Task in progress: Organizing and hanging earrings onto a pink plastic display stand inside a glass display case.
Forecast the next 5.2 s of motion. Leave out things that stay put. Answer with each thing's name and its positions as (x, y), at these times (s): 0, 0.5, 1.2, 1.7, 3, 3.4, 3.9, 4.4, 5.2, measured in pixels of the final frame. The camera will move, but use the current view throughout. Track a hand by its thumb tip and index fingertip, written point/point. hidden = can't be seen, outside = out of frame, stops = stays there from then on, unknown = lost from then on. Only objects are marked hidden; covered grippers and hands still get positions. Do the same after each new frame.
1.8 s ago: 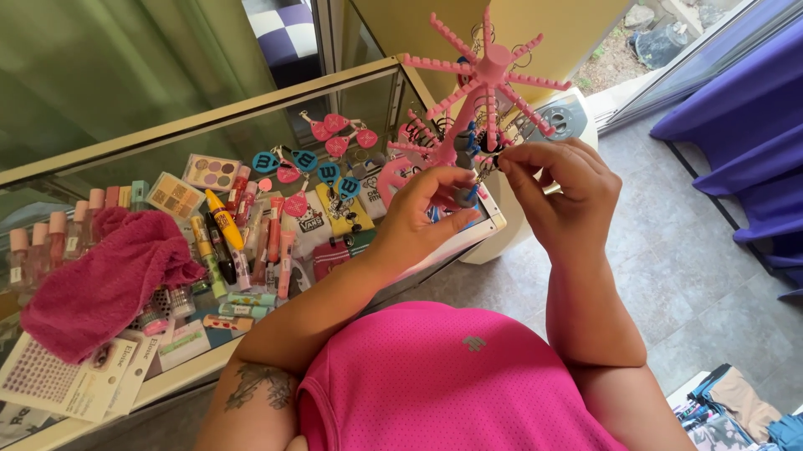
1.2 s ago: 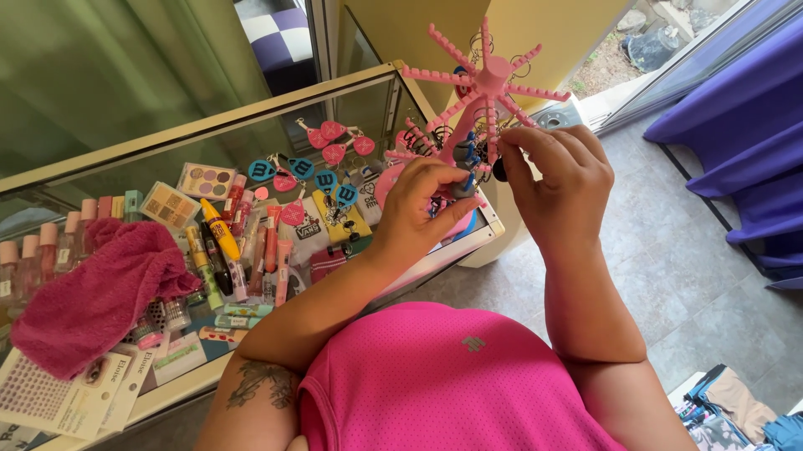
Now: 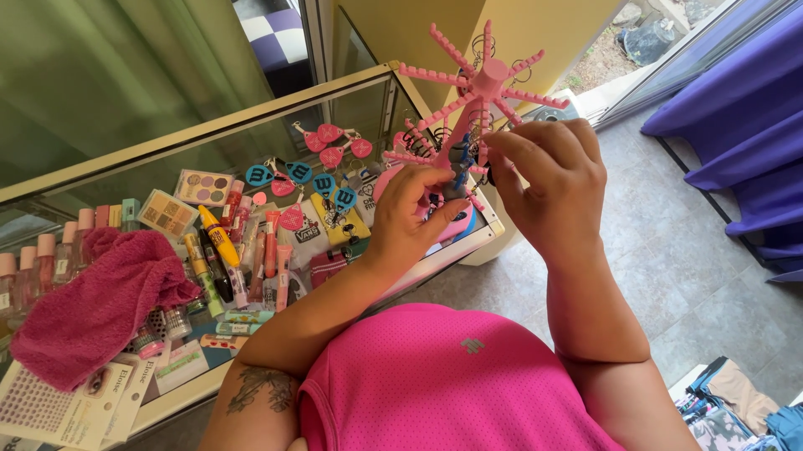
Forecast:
gray and blue charm keychain: (457, 187) (454, 182) (459, 179) (458, 178) (461, 179) (461, 179) (463, 170) stops
left hand: (464, 207)/(451, 177) (460, 199)/(446, 174) (449, 187)/(448, 161) (456, 189)/(450, 163) (464, 193)/(455, 176) (465, 193)/(454, 172) (421, 208)/(412, 194) (384, 292)/(377, 294) (382, 172)/(371, 152)
right hand: (501, 142)/(489, 137) (512, 171)/(514, 157) (466, 201)/(481, 169) (465, 196)/(472, 174) (474, 198)/(470, 173) (475, 197)/(474, 171) (508, 210)/(504, 188) (463, 256)/(458, 265) (495, 281)/(497, 292)

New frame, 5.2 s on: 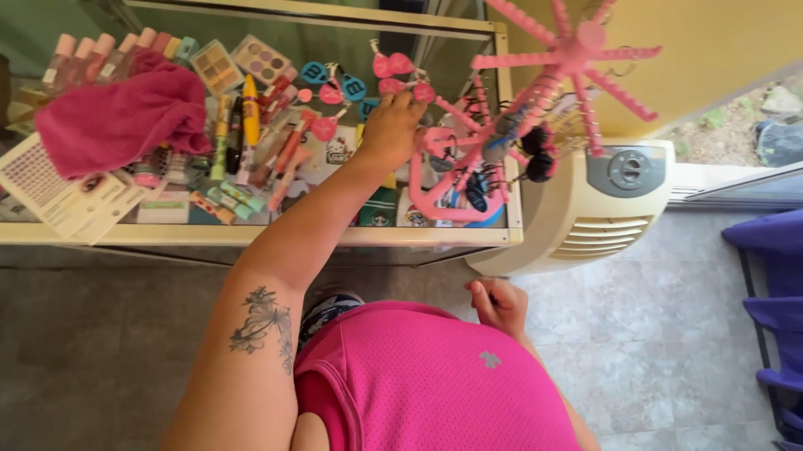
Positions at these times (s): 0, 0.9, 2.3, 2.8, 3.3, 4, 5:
gray and blue charm keychain: hidden hidden (409, 242) (387, 229) (321, 201) (284, 174) (323, 196)
gray and blue charm keychain: hidden hidden (403, 256) (383, 238) (318, 200) (278, 178) (317, 199)
left hand: (425, 130)/(424, 104) (406, 113)/(410, 113) (401, 251)/(399, 236) (372, 233)/(373, 220) (307, 212)/(318, 180) (282, 211)/(296, 182) (321, 177)/(327, 165)
right hand: (473, 282)/(470, 293) (525, 297)/(515, 304) (420, 259)/(417, 250) (392, 254)/(394, 241) (355, 221)/(358, 204) (309, 169)/(301, 165) (354, 192)/(365, 174)

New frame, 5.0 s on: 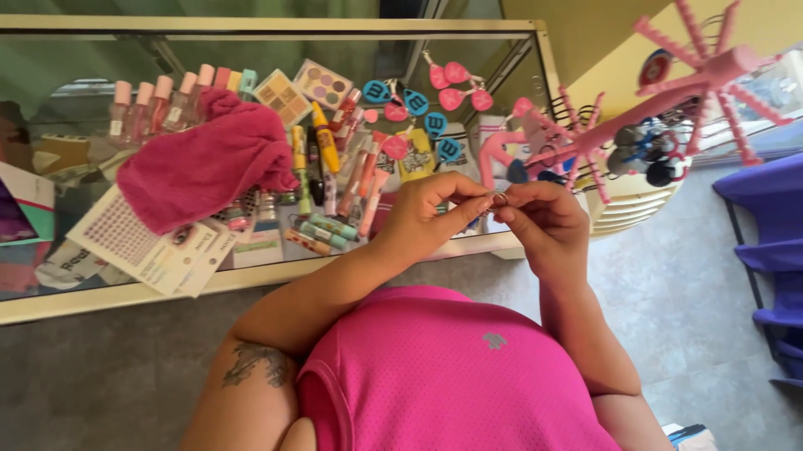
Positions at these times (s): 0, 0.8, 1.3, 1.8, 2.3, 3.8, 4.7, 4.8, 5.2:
gray and blue charm keychain: (479, 220) (566, 238) (583, 242) (609, 237) (616, 236) (654, 176) (634, 180) stops
gray and blue charm keychain: (473, 224) (559, 243) (580, 250) (601, 239) (622, 230) (613, 215) (616, 211) stops
left hand: (490, 204)/(490, 191) (603, 219)/(611, 204) (619, 222)/(625, 211) (623, 227)/(632, 219) (631, 220)/(631, 208) (621, 215)/(623, 205) stops
right hand: (503, 212)/(514, 193) (608, 226)/(626, 210) (615, 238)/(636, 219) (628, 240)/(645, 227) (647, 237)/(667, 225) (698, 159)/(731, 155) (695, 146)/(730, 141) (695, 147)/(730, 142) (697, 155)/(729, 156)

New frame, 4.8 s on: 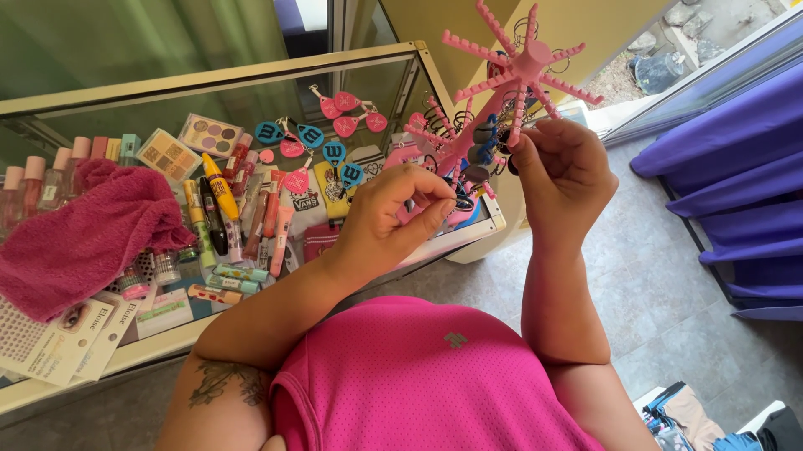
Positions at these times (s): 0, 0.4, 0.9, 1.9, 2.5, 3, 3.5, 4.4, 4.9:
gray and blue charm keychain: (448, 207) (451, 207) (470, 218) (497, 224) (479, 179) stops
left hand: (450, 205)/(451, 195) (452, 204)/(453, 197) (476, 205)/(478, 196) (478, 242)/(470, 187) (473, 223)/(461, 190) (471, 216)/(458, 185) (463, 200)/(450, 165) (337, 233)/(334, 236) (347, 248)/(345, 247)
right hand: (515, 135)/(537, 125) (517, 141)/(542, 137) (489, 222)/(493, 205) (530, 182)/(541, 183) (524, 136)/(526, 137) (518, 141)/(520, 141) (503, 222)/(500, 234) (584, 137)/(598, 136) (576, 123)/(583, 125)

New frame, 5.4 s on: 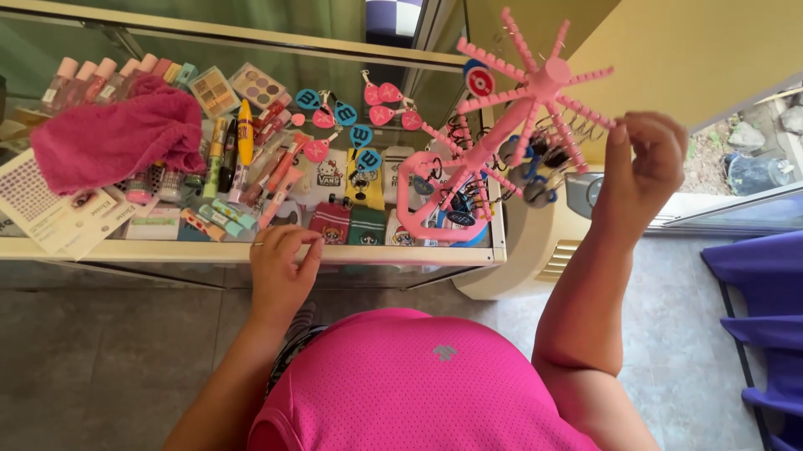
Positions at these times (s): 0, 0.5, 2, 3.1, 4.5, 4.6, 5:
black bead charm keychain: (354, 198) (354, 198) (343, 209) (438, 297) (556, 167) (562, 166) (541, 147)
left hand: (320, 242)/(318, 239) (314, 245)/(311, 241) (343, 205)/(342, 192) (432, 289)/(444, 268) (363, 216)/(351, 193) stops
right hand: (618, 124)/(618, 131) (604, 59)/(600, 51) (507, 287)/(503, 281) (447, 288)/(444, 282) (608, 154)/(618, 143) (602, 145)/(611, 133) (585, 127)/(590, 114)

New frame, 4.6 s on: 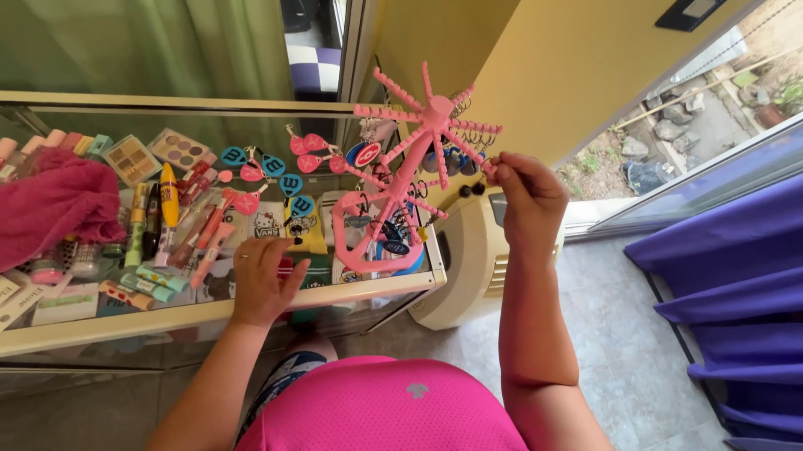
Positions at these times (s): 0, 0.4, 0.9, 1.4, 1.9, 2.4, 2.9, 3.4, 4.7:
black bead charm keychain: (472, 189) (452, 175) (447, 180) stops
black bead charm keychain: (297, 234) (297, 234) (297, 234) (297, 234) (296, 246) (379, 300) (443, 254) (458, 199) (455, 194)
left hand: (308, 262)/(292, 242) (304, 258)/(292, 241) (299, 251)/(289, 242) (302, 247)/(281, 236) (308, 246)/(295, 237) (379, 314)/(379, 296) (316, 264)/(310, 251) (305, 267)/(290, 254) (299, 265)/(291, 258)
right hand: (502, 168)/(507, 157) (486, 154)/(488, 143) (494, 163)/(505, 152) (497, 262)/(499, 260) (470, 294)/(467, 287) (410, 312)/(409, 297) (492, 230)/(494, 241) (500, 162)/(519, 168) (541, 184)/(564, 179)

